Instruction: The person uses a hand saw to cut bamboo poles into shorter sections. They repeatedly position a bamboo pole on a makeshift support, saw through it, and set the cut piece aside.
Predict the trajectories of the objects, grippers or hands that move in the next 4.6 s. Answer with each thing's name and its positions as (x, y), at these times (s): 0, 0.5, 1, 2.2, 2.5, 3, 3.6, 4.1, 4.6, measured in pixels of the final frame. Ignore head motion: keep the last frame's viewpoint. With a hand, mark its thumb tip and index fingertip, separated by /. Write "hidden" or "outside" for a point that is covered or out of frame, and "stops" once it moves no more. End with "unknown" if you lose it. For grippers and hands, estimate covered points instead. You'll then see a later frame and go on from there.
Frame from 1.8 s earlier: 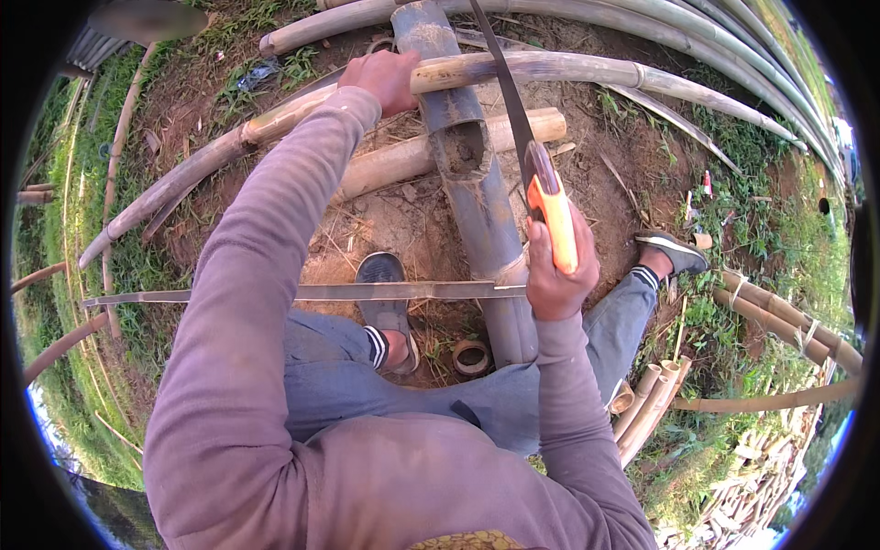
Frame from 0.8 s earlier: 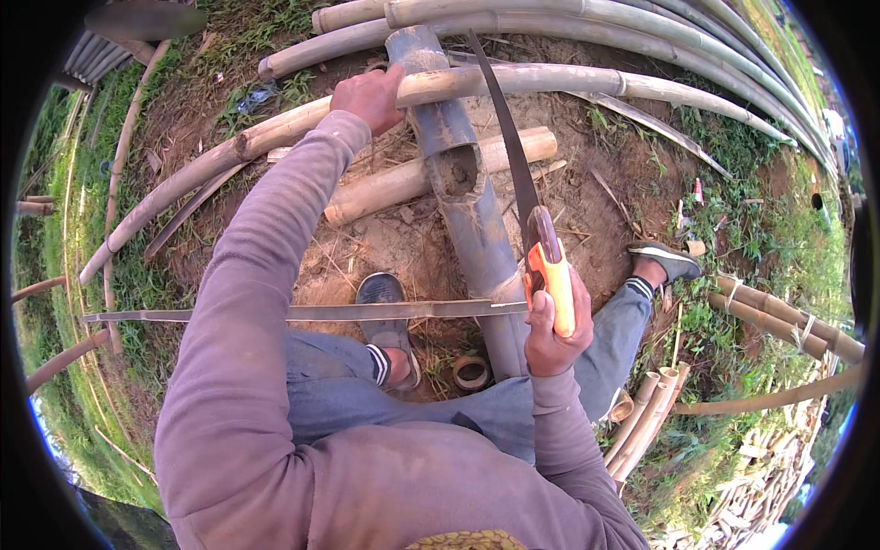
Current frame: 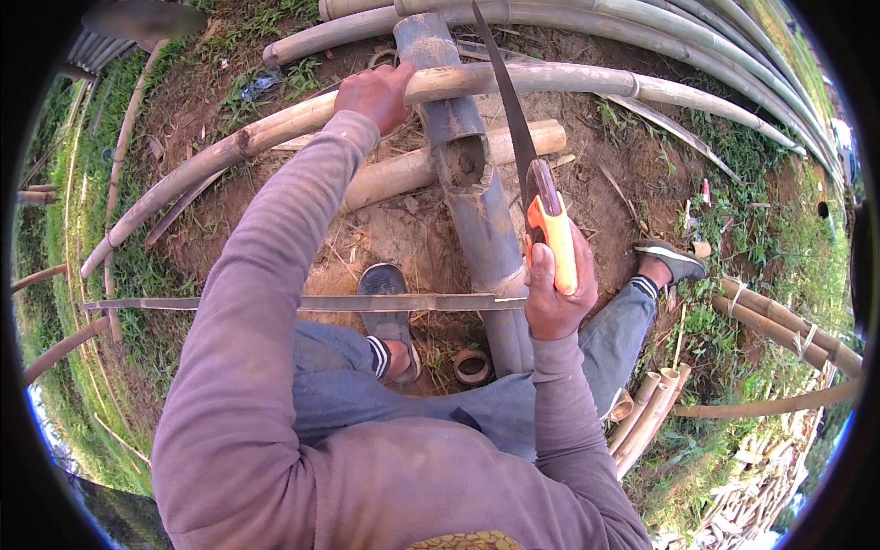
hand saw with orange handle: (533, 168) (530, 188) (531, 215) (515, 177) (517, 201) (525, 202) (505, 121) (507, 195) (568, 222)
tan bamboo pole section: (247, 140) (244, 135) (240, 131) (230, 125) (228, 119) (242, 123) (250, 124) (247, 129) (232, 172)
long grey-green bamboo pole: (660, 91) (652, 82) (646, 79) (644, 73) (650, 73) (647, 80) (645, 83) (648, 87) (646, 108)
left hand: (402, 105)/(401, 76) (399, 104)/(398, 69) (395, 98)/(402, 66) (390, 89)/(397, 73) (392, 87)/(402, 71) (393, 89)/(398, 59) (395, 93)/(393, 60) (392, 99)/(390, 66) (385, 130)/(384, 87)
right hand: (536, 255)/(566, 226) (534, 263)/(558, 234) (532, 267)/(558, 239) (522, 239)/(547, 212) (520, 263)/(545, 236) (549, 276)/(570, 250) (536, 185)/(547, 164) (535, 269)/(555, 240) (555, 285)/(592, 271)

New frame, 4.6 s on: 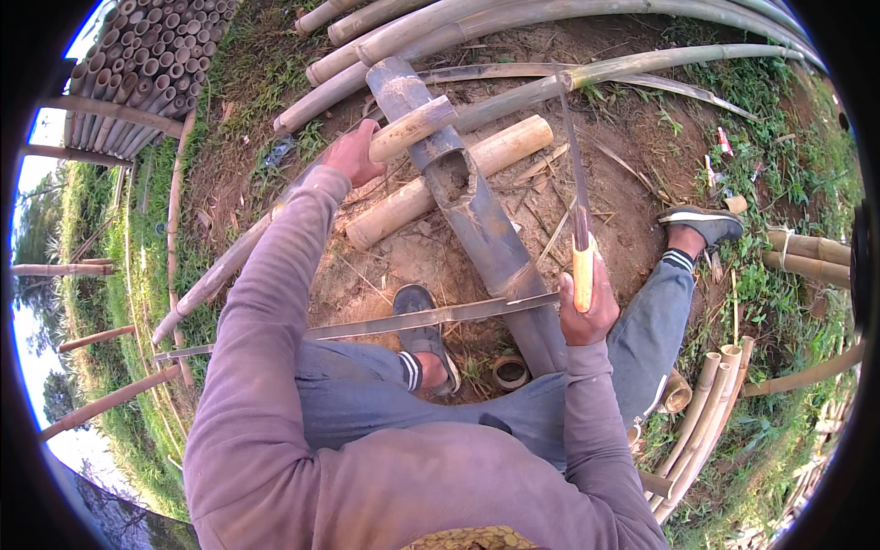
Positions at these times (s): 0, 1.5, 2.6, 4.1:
hand saw with orange handle: (580, 213) (586, 247) stops
tan bamboo pole section: (264, 227) (271, 373) hidden hidden
long grey-green bamboo pole: (619, 66) (619, 66) (619, 66) (401, 143)
left hand: (384, 168)/(375, 131) (237, 409)/(246, 398) (307, 320)/(289, 305) (156, 339)/(135, 333)
right hand: (564, 276)/(596, 254) (433, 3)/(449, 13) (609, 271)/(615, 269) (605, 270)/(609, 267)

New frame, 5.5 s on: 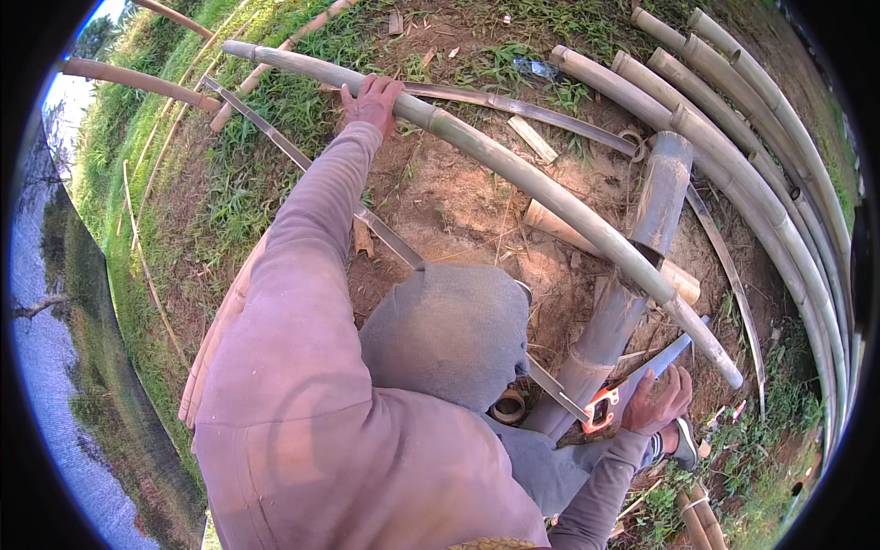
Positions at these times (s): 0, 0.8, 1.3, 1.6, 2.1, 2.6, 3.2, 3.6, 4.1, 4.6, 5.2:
long grey-green bamboo pole: (509, 165) (620, 238) stops
thin bamboo measuring strip: (392, 241) (438, 182) (474, 162) (477, 169) (524, 218) (574, 208) (528, 162) (500, 137) (499, 126) (526, 160) (581, 207)
left hand: (392, 116)/(403, 88) (467, 213)/(467, 209) (522, 195)/(521, 194) (528, 207)/(526, 203) (538, 232)/(541, 213) (564, 232)/(605, 207) (598, 240)/(606, 211) (602, 218)/(601, 212) (601, 207)/(599, 202) (604, 224)/(610, 216) (588, 216)/(603, 211)
right hand: (651, 372)/(674, 367) (594, 341)/(614, 318) (648, 330)/(664, 307) (654, 335)/(670, 312) (665, 341)/(682, 320) (666, 302)/(678, 289) (678, 339)/(709, 331) (681, 306)/(694, 286) (687, 298)/(692, 281) (682, 306)/(691, 291) (673, 310)/(691, 303)

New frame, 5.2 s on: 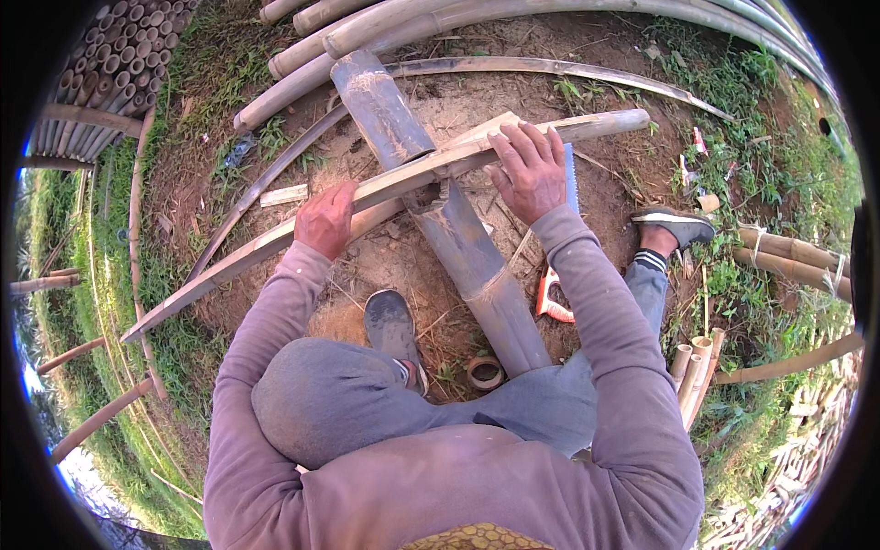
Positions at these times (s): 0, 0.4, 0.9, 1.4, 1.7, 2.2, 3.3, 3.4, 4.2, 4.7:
hand saw with orange handle: (569, 199) (566, 245) (630, 316) (623, 317) (626, 312) (622, 309) (671, 303) (668, 297) (541, 256) (532, 253)
long grey-green bamboo pole: (385, 190) (385, 190) (385, 190) (385, 190) (385, 190) (385, 190) (385, 190) (385, 190) (338, 204) (330, 205)
thin bamboo measuring strip: (344, 199) (374, 185) (385, 180) (385, 181) (390, 180) (393, 180) (362, 364) stops
left hand: (349, 202)/(353, 185) (342, 197)/(346, 181) (331, 194)/(338, 176) (341, 196)/(337, 173) (347, 197)/(339, 173) (353, 197)/(344, 175) (327, 301)/(314, 268) (328, 287)/(311, 253) (289, 259)/(275, 217) (391, 200)/(371, 170)
right hand: (496, 165)/(501, 141) (530, 308)/(552, 283) (613, 382)/(629, 368) (620, 385)/(631, 375) (628, 380)/(637, 369) (629, 372)/(637, 359) (671, 386)/(667, 378) (666, 375)/(663, 369) (554, 323)/(570, 307) (541, 322)/(572, 291)

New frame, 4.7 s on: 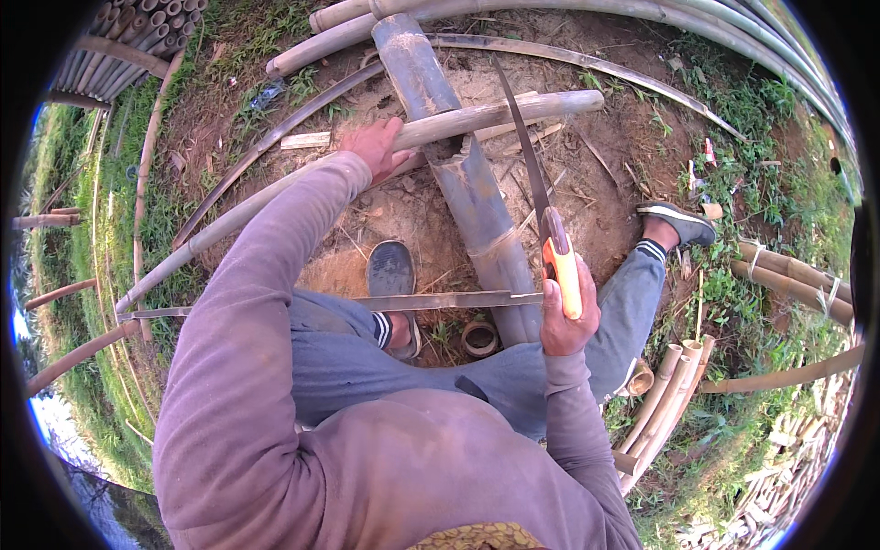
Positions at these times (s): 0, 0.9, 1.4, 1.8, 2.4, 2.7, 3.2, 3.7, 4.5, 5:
hand saw with orange handle: (545, 209) (526, 210) (517, 171) (539, 259) (508, 152) (529, 222) (515, 178) (501, 135) (538, 265) (540, 276)
long grey-green bamboo pole: (351, 154) (363, 152) (355, 156) (355, 157) (339, 163) stops
left hand: (411, 156)/(395, 126) (478, 115)/(455, 106) (480, 117)/(457, 106) (481, 116)/(457, 107) (415, 150)/(404, 130) (408, 143)/(403, 131) stops
right hand: (546, 280)/(577, 255) (533, 282)/(564, 249) (538, 240)/(556, 213) (550, 322)/(572, 292) (523, 209)/(536, 199) (538, 290)/(549, 286) (532, 248)/(538, 247) (519, 203)/(526, 208) (544, 327)/(553, 325) (545, 337)/(554, 333)

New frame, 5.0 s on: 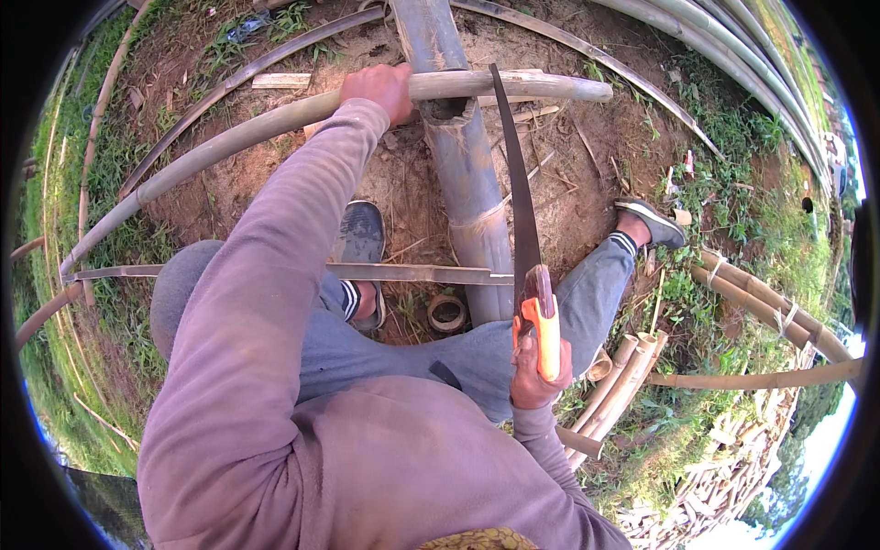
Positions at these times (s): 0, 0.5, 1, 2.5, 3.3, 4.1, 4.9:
hand saw with orange handle: (529, 258) (528, 215) (520, 145) (515, 99) (519, 163) (526, 230) (526, 232)
right hand: (529, 321)/(537, 318) (528, 286)/(536, 284) (526, 219)/(532, 220) (526, 165)/(530, 172) (523, 235)/(530, 235) (526, 298)/(534, 299) (526, 305)/(535, 304)

